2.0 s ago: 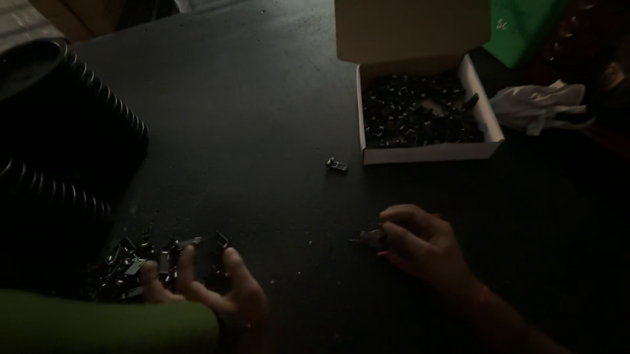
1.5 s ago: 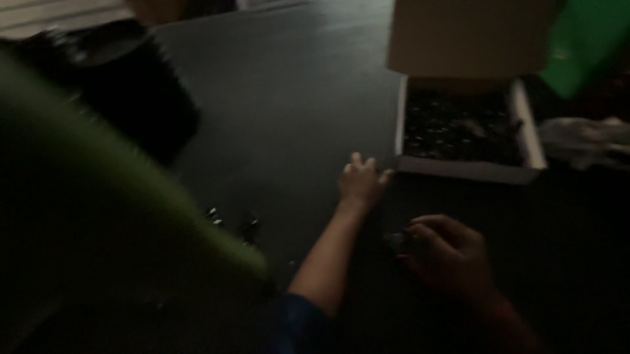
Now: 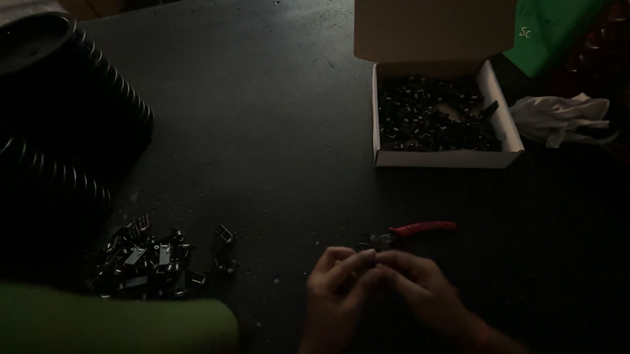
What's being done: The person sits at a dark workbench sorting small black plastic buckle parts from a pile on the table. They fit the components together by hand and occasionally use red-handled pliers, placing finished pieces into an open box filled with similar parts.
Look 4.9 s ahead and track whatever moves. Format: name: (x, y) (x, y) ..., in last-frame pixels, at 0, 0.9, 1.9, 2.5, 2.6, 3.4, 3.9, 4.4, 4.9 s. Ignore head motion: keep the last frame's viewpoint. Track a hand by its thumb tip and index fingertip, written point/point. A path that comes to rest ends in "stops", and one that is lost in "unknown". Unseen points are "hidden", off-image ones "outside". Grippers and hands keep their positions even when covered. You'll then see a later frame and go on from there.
red-handled pliers: (402, 239) (396, 261) (388, 267) (384, 276) (384, 276) (388, 263) (406, 256) stops
small black buckle part: (374, 260) (343, 254) (345, 260) (351, 263) (350, 263) (347, 254) (358, 264) (339, 269) (335, 260)
left hand: (370, 271)/(372, 261) (342, 254)/(345, 254) (342, 259)/(348, 263) (344, 265)/(349, 267) (341, 262)/(346, 264) (336, 254)/(344, 249) (351, 265)/(362, 262) (328, 251)/(352, 234) (341, 247)/(338, 241)
right hand: (384, 272)/(365, 267) (394, 271)/(368, 229) (382, 278)/(363, 241) (375, 288)/(358, 244) (372, 287)/(356, 243) (383, 277)/(372, 243) (367, 273)/(360, 263) (355, 288)/(351, 281) (379, 269)/(370, 266)

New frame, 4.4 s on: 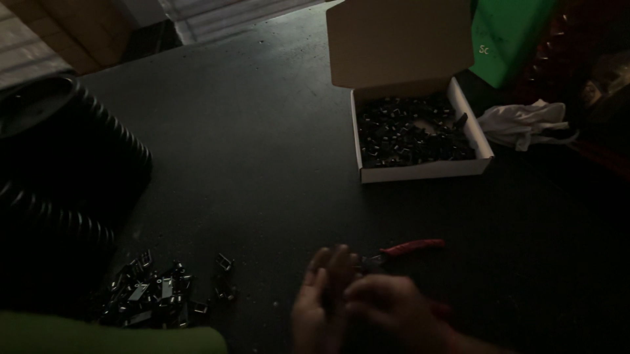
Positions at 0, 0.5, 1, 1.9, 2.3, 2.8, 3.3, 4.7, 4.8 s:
small black buckle part: (337, 285) (332, 276) (361, 273) (188, 286) hidden hidden hidden hidden hidden
handful of black buckle parts: hidden hidden hidden hidden (431, 137) (411, 145) (375, 196) (363, 236) (363, 236)
left hand: (325, 269)/(348, 250) (337, 263)/(334, 258) (357, 279)/(356, 269) (258, 272)/(244, 265) (378, 293)/(371, 271) (381, 293)/(370, 268) (338, 270)/(335, 254) (357, 287)/(364, 280) (354, 284)/(363, 271)
right hand: (355, 303)/(351, 296) (376, 281)/(368, 279) (382, 278)/(375, 273) (407, 226)/(402, 220) (412, 144)/(435, 116) (412, 159)/(405, 132) (370, 211)/(364, 192) (381, 288)/(371, 289) (379, 292)/(376, 286)

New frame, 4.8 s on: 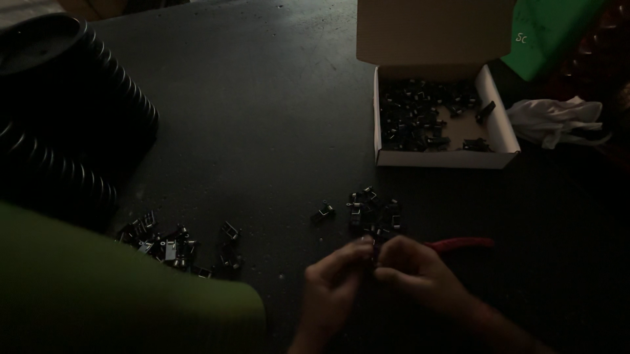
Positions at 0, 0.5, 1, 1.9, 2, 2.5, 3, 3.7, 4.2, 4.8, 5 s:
red-handled pliers: (439, 253) (439, 253) (439, 253) (439, 253) (439, 253) (439, 253) (439, 253) (416, 260) (402, 264) (409, 271) (409, 266)
small black buckle part: (374, 254) (368, 257) (371, 263) (366, 265) (365, 264) (365, 261) (343, 257) (354, 257) (361, 259) (365, 261) (358, 259)
left hand: (359, 261)/(370, 249) (363, 266)/(366, 256) (369, 265)/(372, 256) (364, 255)/(367, 260) (364, 255)/(366, 261) (359, 257)/(365, 257) (347, 247)/(351, 242) (357, 258)/(361, 250) (356, 263)/(363, 255) (357, 265)/(363, 258) (351, 258)/(357, 254)
right hand: (382, 272)/(379, 266) (380, 271)/(370, 276) (377, 282)/(365, 287) (374, 273)/(359, 274) (374, 274)/(360, 279) (378, 265)/(360, 267) (411, 280)/(403, 237) (410, 274)/(383, 231) (399, 281)/(370, 236) (398, 278)/(381, 243) (392, 272)/(374, 236)

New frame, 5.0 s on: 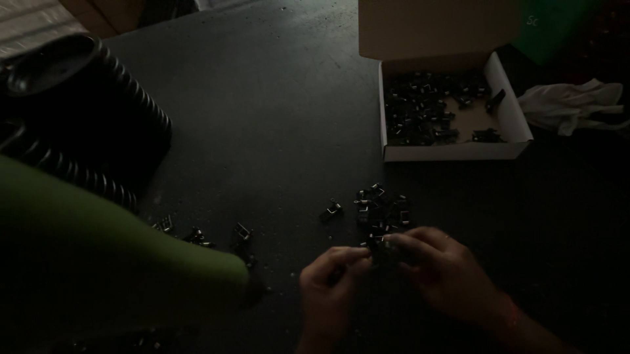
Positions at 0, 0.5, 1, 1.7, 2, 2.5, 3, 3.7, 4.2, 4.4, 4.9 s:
red-handled pliers: (411, 262) (404, 268) (409, 274) (417, 264) (429, 259) stops
small black buckle part: (368, 257) (372, 260) (374, 264) (368, 255) (388, 266) (373, 275) (368, 275) (376, 253) (385, 255) stops
left hand: (362, 256)/(367, 252) (365, 261)/(370, 258) (365, 266)/(369, 265) (366, 258)/(368, 256) (381, 267)/(383, 257) (347, 250)/(371, 241) (363, 251)/(364, 262) (369, 253)/(371, 241) (377, 263)/(378, 247) (375, 268)/(377, 250) (374, 264)/(376, 253)
right hand: (405, 269)/(384, 233) (399, 279)/(378, 240) (405, 281)/(385, 251) (410, 284)/(396, 251) (401, 272)/(393, 264) (369, 317)/(373, 307) (374, 299)/(369, 290) (390, 269)/(387, 258) (404, 259)/(395, 250) (405, 263)/(398, 256) (397, 257)/(390, 257)

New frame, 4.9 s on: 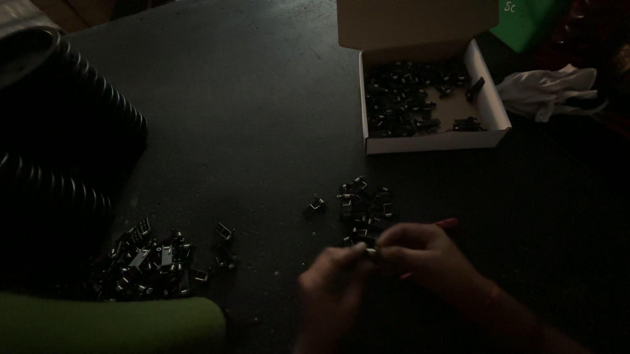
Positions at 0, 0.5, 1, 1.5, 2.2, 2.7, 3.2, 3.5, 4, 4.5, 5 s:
red-handled pliers: (411, 253) (411, 253) (411, 253) (411, 253) (411, 253) (407, 255) (383, 252) (385, 255) (387, 256) (384, 254) (391, 267)
small black buckle part: (370, 252) (175, 217) (180, 188) stops
small black buckle part: (315, 206) (315, 206) (330, 233) (362, 257) (347, 249) (349, 247) (357, 250) (356, 251) (352, 253) (358, 251) (359, 257)
left hand: (361, 257)/(363, 246) (303, 222)/(303, 199) (325, 244)/(322, 221) (344, 249)/(341, 233) (343, 248)/(350, 241) (348, 252)/(356, 243) (348, 255)/(353, 244) (349, 258)/(355, 245) (349, 253)/(351, 245) (351, 258)/(356, 250) (351, 262)/(358, 253)
right hand: (385, 249)/(377, 248) (389, 234)/(380, 226) (376, 255)/(366, 243) (374, 272)/(367, 280) (394, 284)/(384, 243) (414, 267)/(388, 235) (390, 271)/(363, 229) (392, 271)/(368, 231) (386, 269)/(369, 231) (383, 274)/(369, 232) (396, 276)/(372, 243)

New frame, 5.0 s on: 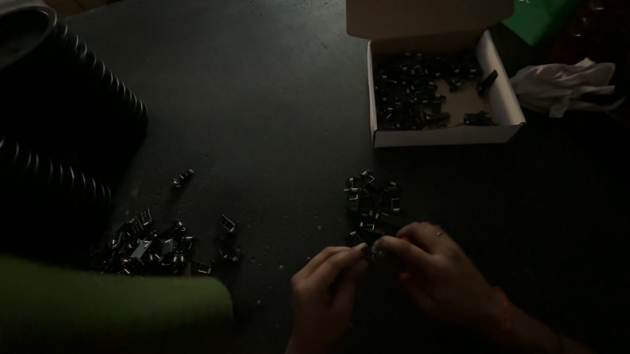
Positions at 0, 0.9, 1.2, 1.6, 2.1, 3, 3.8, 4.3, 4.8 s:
red-handled pliers: (402, 264) (402, 261) (400, 261) (419, 261) stops
small black buckle part: (367, 253) (367, 252) (359, 244) (382, 260) (353, 264) (374, 248) (374, 250) hidden hidden
left hand: (357, 256)/(364, 247) (357, 256)/(365, 247) (349, 244)/(357, 235) (371, 262)/(384, 258) (345, 242)/(352, 216) (371, 253)/(370, 243) (368, 260)/(367, 251) (327, 236)/(316, 228) (358, 253)/(357, 231)
right hand: (401, 272)/(377, 238) (399, 269)/(375, 242) (403, 276)/(380, 242) (395, 264)/(382, 250) (369, 279)/(365, 269) (399, 254)/(394, 250) (389, 249)/(382, 246) (400, 226)/(390, 220) (382, 252)/(371, 233)

